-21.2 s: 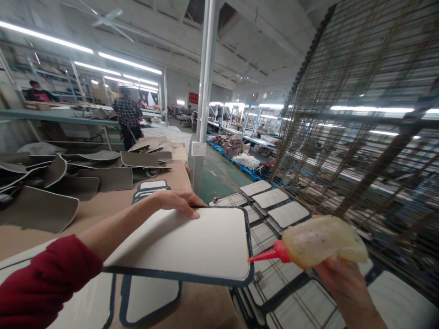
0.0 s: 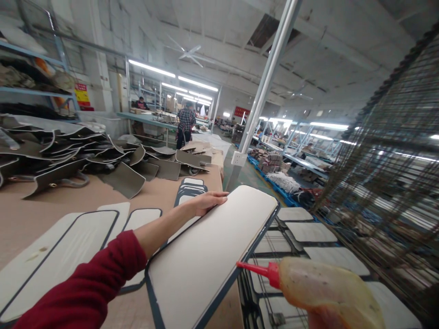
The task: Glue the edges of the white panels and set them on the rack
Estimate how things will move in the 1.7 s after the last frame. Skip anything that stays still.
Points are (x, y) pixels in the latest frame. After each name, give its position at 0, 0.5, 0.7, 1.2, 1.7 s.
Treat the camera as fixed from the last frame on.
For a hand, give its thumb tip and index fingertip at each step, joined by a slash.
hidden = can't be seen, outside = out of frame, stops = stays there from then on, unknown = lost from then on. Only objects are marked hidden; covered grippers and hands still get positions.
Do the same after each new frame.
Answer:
glue squeeze bottle with red nozzle: hidden hidden hidden (380, 270) (348, 270)
white panel with dark border: (211, 253) (218, 246) (216, 232) (198, 235) (202, 235)
left hand: (232, 202)/(233, 196) (234, 196)/(236, 190) (229, 189)/(231, 182) (224, 200)/(228, 196) (227, 201)/(230, 198)

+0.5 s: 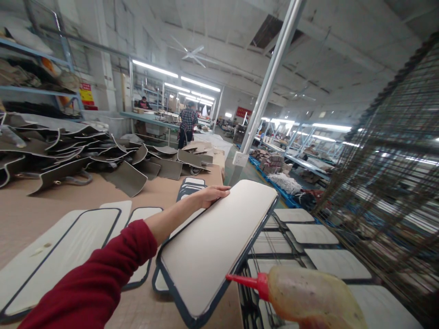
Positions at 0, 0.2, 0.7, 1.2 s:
glue squeeze bottle with red nozzle: hidden hidden (381, 272) (348, 272)
white panel with dark border: (218, 245) (217, 231) (199, 234) (203, 234)
left hand: (235, 196)/(237, 190) (230, 189)/(232, 182) (225, 200)/(229, 196) (228, 201)/(231, 198)

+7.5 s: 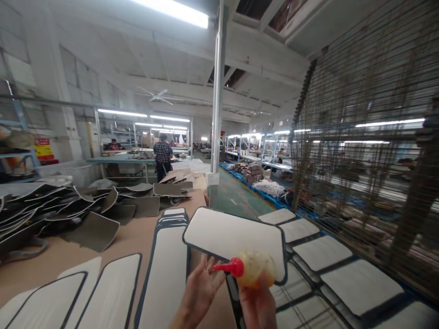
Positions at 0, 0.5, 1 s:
glue squeeze bottle with red nozzle: (252, 269) (215, 283) (286, 280)
white panel with dark border: (233, 240) (196, 251) (176, 258)
left hand: (209, 257)/(210, 256) (198, 232)/(201, 216) (187, 236)/(192, 235)
right hand: (261, 270)/(257, 261) (225, 277)/(215, 272) (292, 280)/(286, 275)

